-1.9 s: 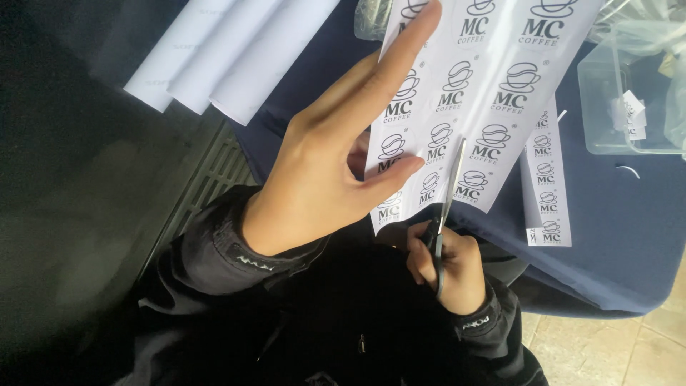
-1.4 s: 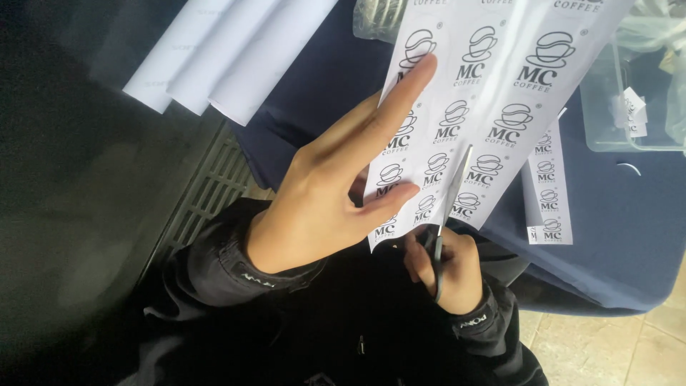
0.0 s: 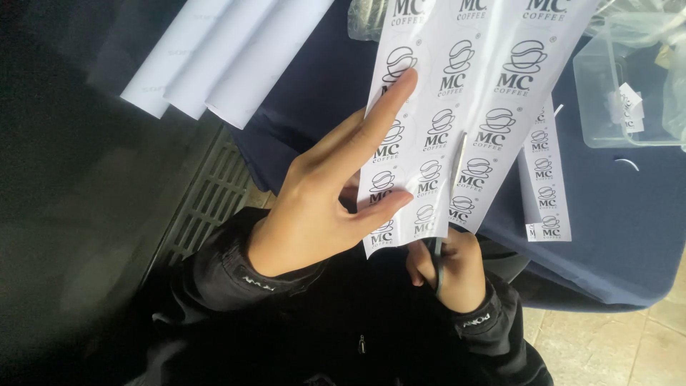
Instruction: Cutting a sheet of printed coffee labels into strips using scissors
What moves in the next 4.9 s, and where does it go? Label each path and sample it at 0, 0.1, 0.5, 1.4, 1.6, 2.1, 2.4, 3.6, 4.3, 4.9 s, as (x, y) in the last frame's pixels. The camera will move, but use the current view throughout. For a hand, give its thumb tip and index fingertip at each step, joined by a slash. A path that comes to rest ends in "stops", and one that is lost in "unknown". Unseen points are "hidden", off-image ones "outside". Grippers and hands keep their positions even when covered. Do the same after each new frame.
black-handled scissors: (445, 212) (445, 212) (443, 206) (450, 176) (449, 177) (447, 176) (417, 250) (444, 190) (450, 187) (446, 184)
sheet of printed coffee labels: (452, 113) (452, 113) (447, 111) (460, 94) (459, 96) (455, 99) (402, 77) (446, 143) (449, 147) (438, 148)
left hand: (406, 185)/(404, 92) (408, 185)/(402, 90) (404, 167)/(402, 90) (406, 186)/(412, 118) (404, 184)/(410, 117) (400, 189)/(408, 120) (365, 137)/(368, 89) (400, 193)/(397, 137) (404, 202)/(398, 145) (400, 202)/(390, 142)
right hand: (414, 241)/(421, 279) (414, 243)/(421, 278) (406, 244)/(414, 268) (416, 244)/(416, 262) (419, 239)/(417, 264) (409, 226)/(411, 242) (402, 284)/(400, 259) (408, 254)/(401, 224) (406, 246)/(412, 254) (403, 247)/(403, 249)

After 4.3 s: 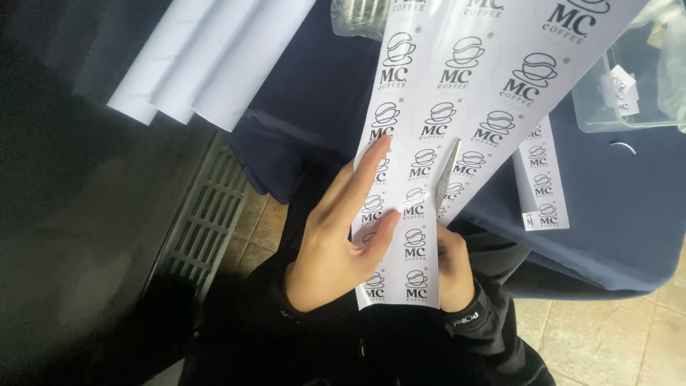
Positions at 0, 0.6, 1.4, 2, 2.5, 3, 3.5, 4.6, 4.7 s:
black-handled scissors: (444, 182) (440, 179) (454, 183) (451, 180) (443, 211) (460, 160) (449, 160) (479, 151) (481, 150)
sheet of printed coffee labels: (434, 145) (423, 146) (434, 161) (429, 163) (425, 164) (433, 179) (425, 181) (440, 192) (441, 193)
left hand: (392, 203)/(381, 146) (388, 204)/(373, 143) (398, 197)/(395, 138) (399, 203)/(390, 143) (398, 184)/(395, 130) (405, 212)/(395, 135) (401, 213)/(387, 134) (419, 225)/(408, 148) (418, 224)/(411, 146)
right hand: (403, 244)/(409, 252) (400, 246)/(399, 247) (402, 253)/(398, 232) (408, 242)/(409, 244) (410, 240)/(423, 260) (412, 237)/(407, 232) (406, 236)/(401, 227) (419, 227)/(431, 234) (417, 228)/(426, 231)

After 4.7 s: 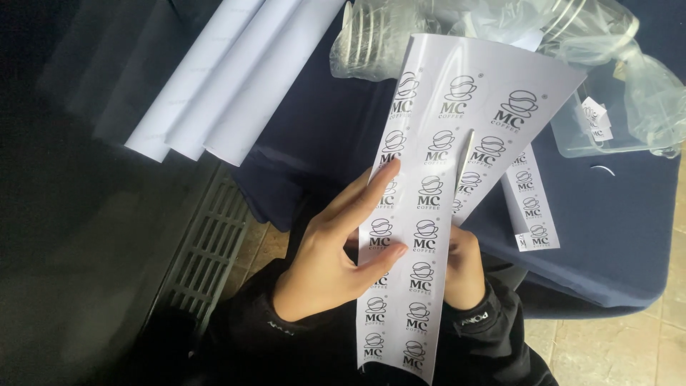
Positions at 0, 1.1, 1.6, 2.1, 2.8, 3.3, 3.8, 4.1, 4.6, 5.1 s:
black-handled scissors: (460, 174) (461, 170) (477, 162) (474, 156) (466, 144) (456, 141) (466, 133) (457, 121) (433, 99) (428, 109)
sheet of printed coffee labels: (420, 209) (418, 217) (427, 228) (423, 233) (407, 214) (409, 209) (412, 204) (412, 187) (402, 159) (396, 157)
single-column coffee label strip: hidden hidden hidden hidden hidden hidden hidden hidden (441, 87) (431, 96)
left hand: (402, 239)/(392, 169) (399, 225)/(400, 156) (411, 237)/(412, 172) (407, 242)/(406, 174) (396, 232)/(390, 163) (399, 227)/(390, 161) (403, 222)/(396, 157) (405, 203)/(398, 140) (396, 161)/(390, 100) (390, 161)/(383, 104)
right hand: (406, 247)/(415, 250) (411, 241)/(422, 250) (417, 236)/(441, 247) (420, 234)/(443, 246) (410, 226)/(427, 235) (414, 211)/(434, 223) (414, 207)/(431, 219) (412, 194)/(427, 203) (402, 159)/(400, 160) (401, 158)/(394, 153)

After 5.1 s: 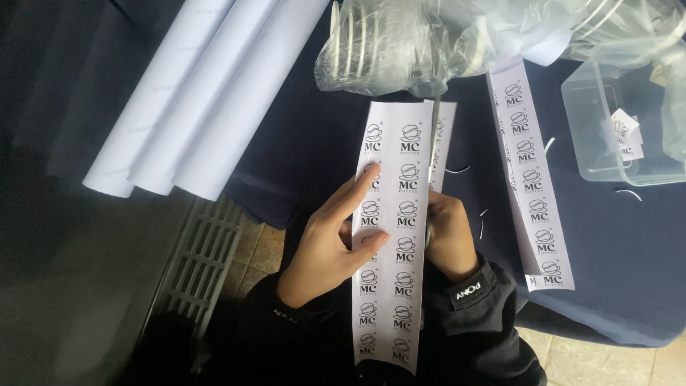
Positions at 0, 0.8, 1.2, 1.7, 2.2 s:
black-handled scissors: (432, 155) (502, 252) (542, 292) (644, 253) outside
sheet of printed coffee labels: (390, 234) (400, 267) (425, 288) (404, 247) (381, 236)
single-column coffee label strip: (435, 182) (442, 250) (475, 351) (561, 224) (543, 269)
left hand: (384, 234)/(375, 168) (411, 284)/(383, 225) (432, 296)/(406, 252) (400, 288)/(388, 257) (379, 272)/(378, 246)
right hand: (398, 213)/(391, 206) (492, 290)/(500, 264) (464, 337)/(498, 318) (571, 266)/(615, 267) outside/(531, 373)

